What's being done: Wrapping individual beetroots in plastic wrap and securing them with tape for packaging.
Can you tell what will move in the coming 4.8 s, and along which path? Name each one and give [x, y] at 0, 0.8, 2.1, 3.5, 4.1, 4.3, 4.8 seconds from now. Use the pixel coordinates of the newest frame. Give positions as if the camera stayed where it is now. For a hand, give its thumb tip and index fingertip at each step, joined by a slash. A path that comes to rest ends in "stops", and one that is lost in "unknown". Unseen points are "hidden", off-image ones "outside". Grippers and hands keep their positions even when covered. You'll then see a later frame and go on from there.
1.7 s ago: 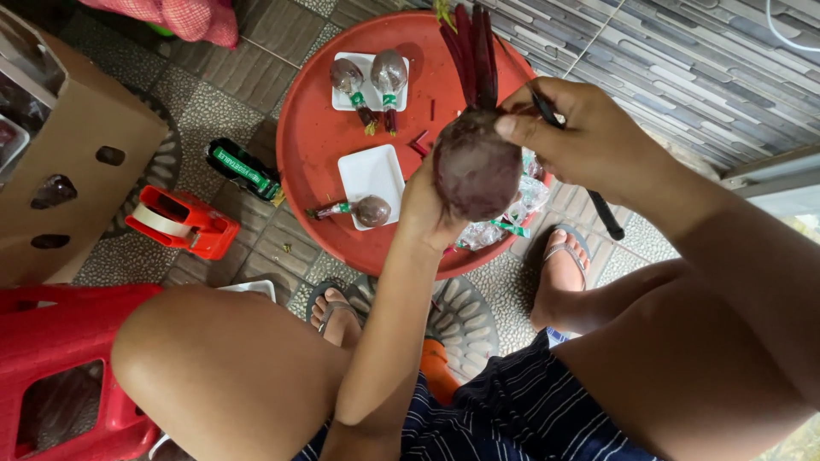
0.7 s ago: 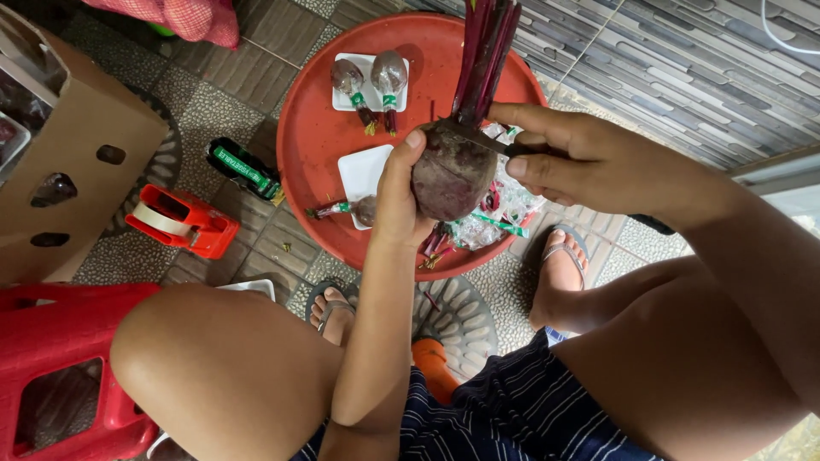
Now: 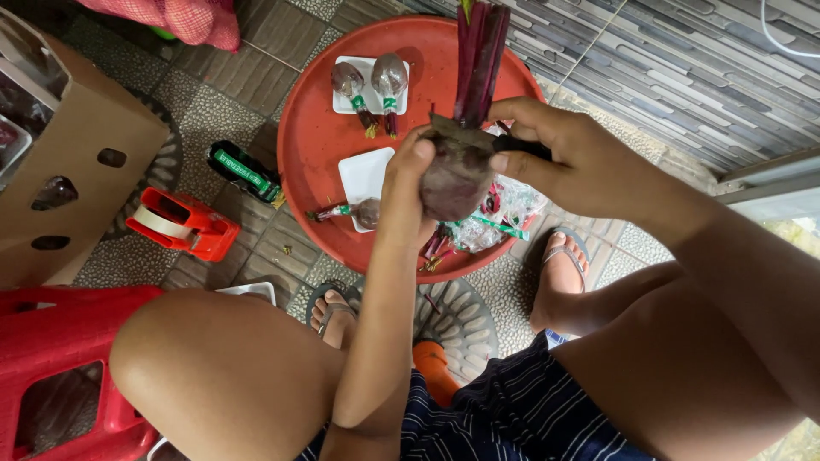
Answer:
bare beetroot with red stalks: [456, 169] [463, 168] [446, 179] [481, 167] [451, 160] [450, 160] [461, 156]
black utility knife: [545, 152] [571, 127] [554, 147] [544, 128] [546, 212] [531, 212] [528, 206]
left hand: [425, 144]/[448, 131] [438, 151]/[448, 128] [406, 135]/[484, 153] [496, 170]/[489, 133] [461, 150]/[452, 122] [464, 150]/[460, 129] [480, 151]/[464, 126]
right hand: [496, 161]/[477, 121] [519, 110]/[534, 95] [511, 154]/[469, 118] [486, 133]/[503, 129] [497, 186]/[484, 121] [483, 177]/[460, 128] [485, 152]/[481, 130]

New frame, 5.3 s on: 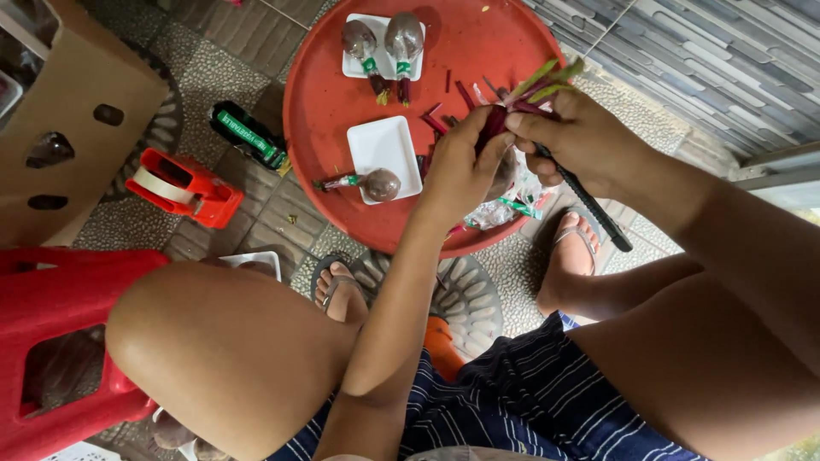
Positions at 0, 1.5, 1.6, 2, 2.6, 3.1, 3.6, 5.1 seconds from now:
bare beetroot with red stalks: [495, 160] [493, 181] [459, 143] [397, 146] [385, 151] stops
black utility knife: [564, 173] [600, 152] [609, 146] [617, 125] [596, 115] [594, 119] [586, 115] [611, 150]
plastic-wrapped beetroot with stalks: [375, 184] [375, 184] [375, 184] [375, 184] [381, 179] [400, 186] [478, 140] [500, 133]
left hand: [505, 133]/[506, 114] [478, 131]/[482, 99] [419, 108]/[422, 101] [368, 152]/[362, 144] [380, 164]/[349, 191] [379, 167]/[355, 191] [422, 118]/[412, 85] [528, 172]/[490, 70]
right hand: [512, 121]/[517, 124] [544, 123]/[541, 78] [560, 118]/[574, 54] [569, 114]/[577, 50] [549, 114]/[544, 63] [549, 122]/[542, 70] [550, 113]/[511, 60] [563, 147]/[539, 57]

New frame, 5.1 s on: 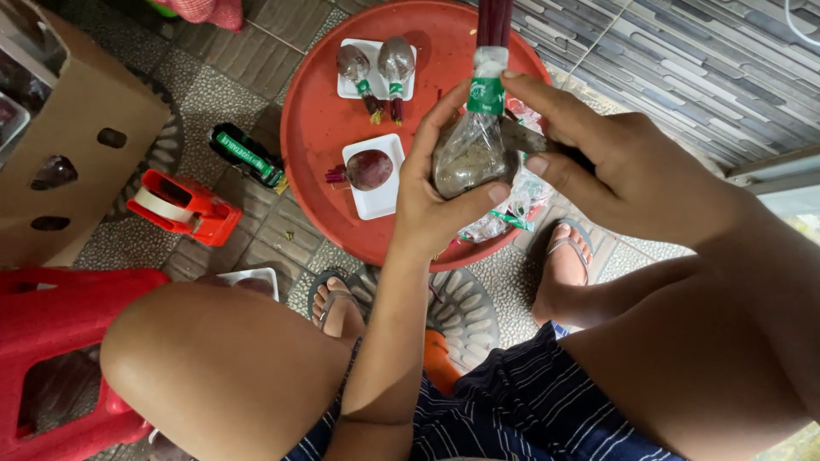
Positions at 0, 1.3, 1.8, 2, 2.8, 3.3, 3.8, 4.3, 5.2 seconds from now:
black utility knife: [583, 164] [621, 163] [627, 170] [625, 169] [617, 158] [618, 146] [636, 133] [617, 135] [632, 92]
plastic-wrapped beetroot with stalks: [474, 151] [495, 155] [491, 172] [507, 160] [491, 174] [493, 173] [516, 214] [526, 182] [530, 160]
left hand: [505, 187]/[467, 91] [516, 190]/[483, 102] [493, 203]/[486, 121] [508, 192]/[487, 114] [494, 198]/[490, 118] [488, 194]/[485, 120] [510, 221]/[528, 161] [519, 208]/[517, 132] [523, 200]/[499, 124]
right hand: [538, 162]/[510, 79] [534, 152]/[513, 78] [534, 164]/[512, 97] [531, 148]/[515, 90] [566, 167]/[527, 95] [561, 154]/[514, 97] [558, 123]/[527, 89] [553, 129]/[555, 126] [565, 86]/[596, 88]

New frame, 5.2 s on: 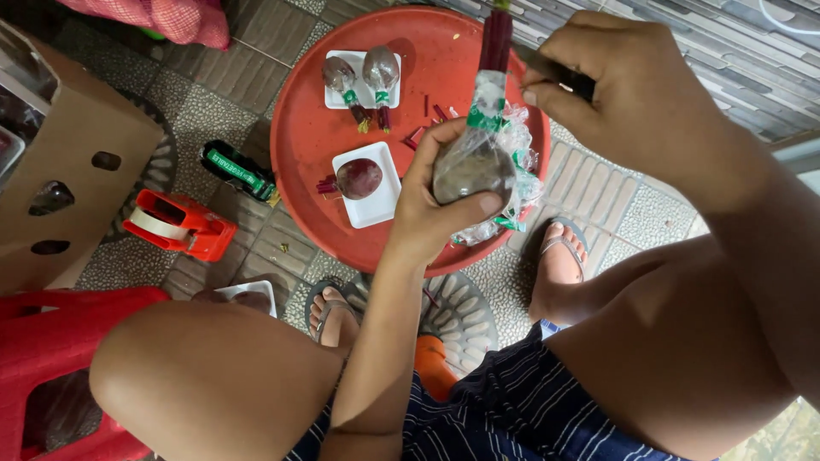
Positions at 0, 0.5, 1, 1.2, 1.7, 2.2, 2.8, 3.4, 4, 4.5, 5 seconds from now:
black utility knife: [592, 91] [581, 142] [597, 143] [613, 147] [592, 147] [582, 147] [585, 152] [587, 146] [564, 156] [583, 160] [609, 102]
plastic-wrapped beetroot with stalks: [474, 166] [461, 157] [458, 158] [458, 157] [462, 160] [464, 163] [458, 165] [444, 167] [423, 169] [445, 170] [405, 183]
left hand: [493, 203]/[468, 129] [468, 176]/[452, 108] [466, 169]/[450, 110] [473, 168]/[449, 110] [479, 177]/[457, 118] [486, 176]/[452, 116] [480, 174]/[448, 117] [457, 169]/[451, 124] [434, 186]/[426, 121] [457, 181]/[444, 123] [387, 199]/[410, 141]
right hand: [526, 88]/[557, 89] [527, 140]/[493, 65] [520, 149]/[484, 93] [517, 136]/[483, 92] [519, 146]/[479, 92] [504, 135]/[478, 83] [499, 134]/[477, 84] [505, 131]/[482, 79] [498, 159]/[469, 91] [489, 144]/[467, 95] [559, 96]/[526, 44]

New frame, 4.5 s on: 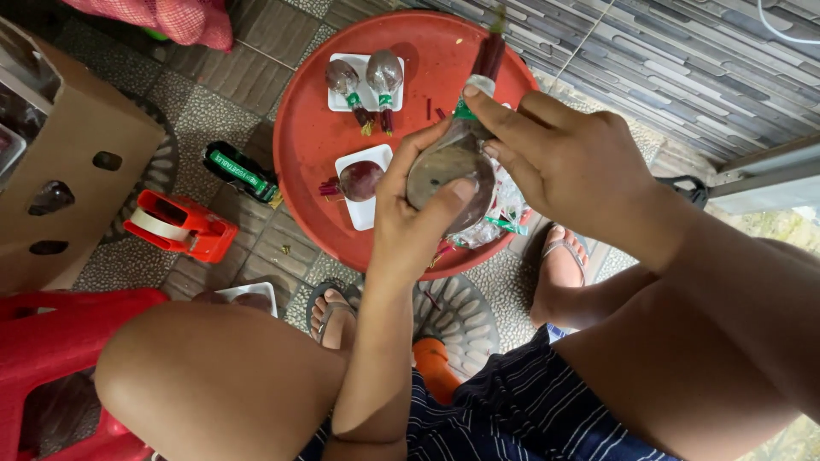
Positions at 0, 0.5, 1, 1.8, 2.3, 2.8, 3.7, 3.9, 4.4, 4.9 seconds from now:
black utility knife: [589, 164] [615, 108] [554, 146] [549, 154] [552, 151] [555, 153] [555, 158] [554, 161] [545, 176] [598, 129]
plastic-wrapped beetroot with stalks: [452, 173] [413, 185] [478, 170] [484, 181] [492, 180] [499, 182] [479, 197] [477, 179] [440, 196] [506, 186]
left hand: [465, 184]/[452, 126] [396, 201]/[418, 144] [485, 177]/[468, 125] [458, 142]/[467, 149] [484, 165]/[479, 154] [475, 156]/[475, 155] [476, 173]/[470, 158] [472, 152]/[476, 149] [348, 127]/[356, 128] [383, 174]/[379, 162]
right hand: [495, 148]/[475, 99] [566, 101]/[534, 50] [493, 101]/[524, 132] [486, 118]/[517, 140] [494, 121]/[519, 134] [492, 127]/[518, 141] [500, 149]/[482, 151] [490, 132]/[505, 126] [478, 183]/[460, 161] [533, 124]/[522, 104]

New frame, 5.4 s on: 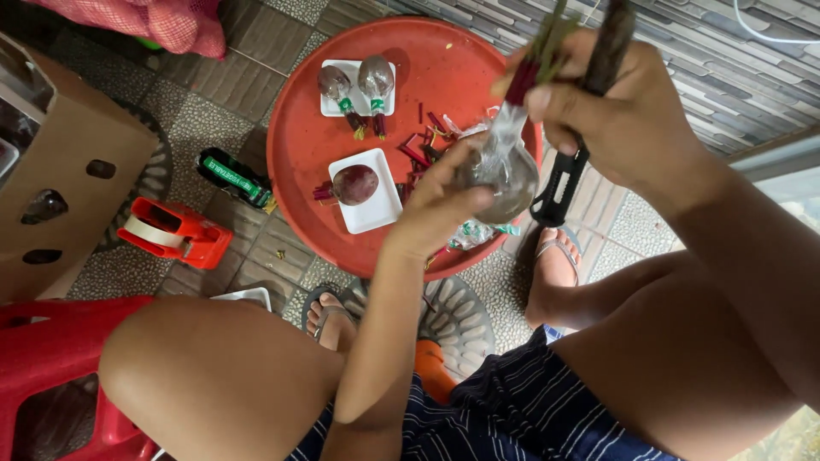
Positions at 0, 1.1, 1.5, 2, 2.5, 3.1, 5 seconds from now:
black utility knife: [583, 122] [546, 139] [535, 145] [549, 152] [544, 152] [546, 204] hidden
plastic-wrapped beetroot with stalks: [498, 173] [448, 151] [460, 151] [469, 162] [466, 171] [450, 210] [443, 157]
left hand: [485, 188]/[491, 137] [496, 167]/[424, 122] [486, 174]/[446, 123] [481, 176]/[455, 126] [452, 176]/[466, 138] [410, 181]/[502, 196] [431, 156]/[424, 117]
right hand: [527, 93]/[517, 72] [464, 133]/[484, 125] [504, 103]/[525, 104] [493, 111]/[512, 101] [514, 97]/[512, 94] [510, 152]/[541, 170] unknown

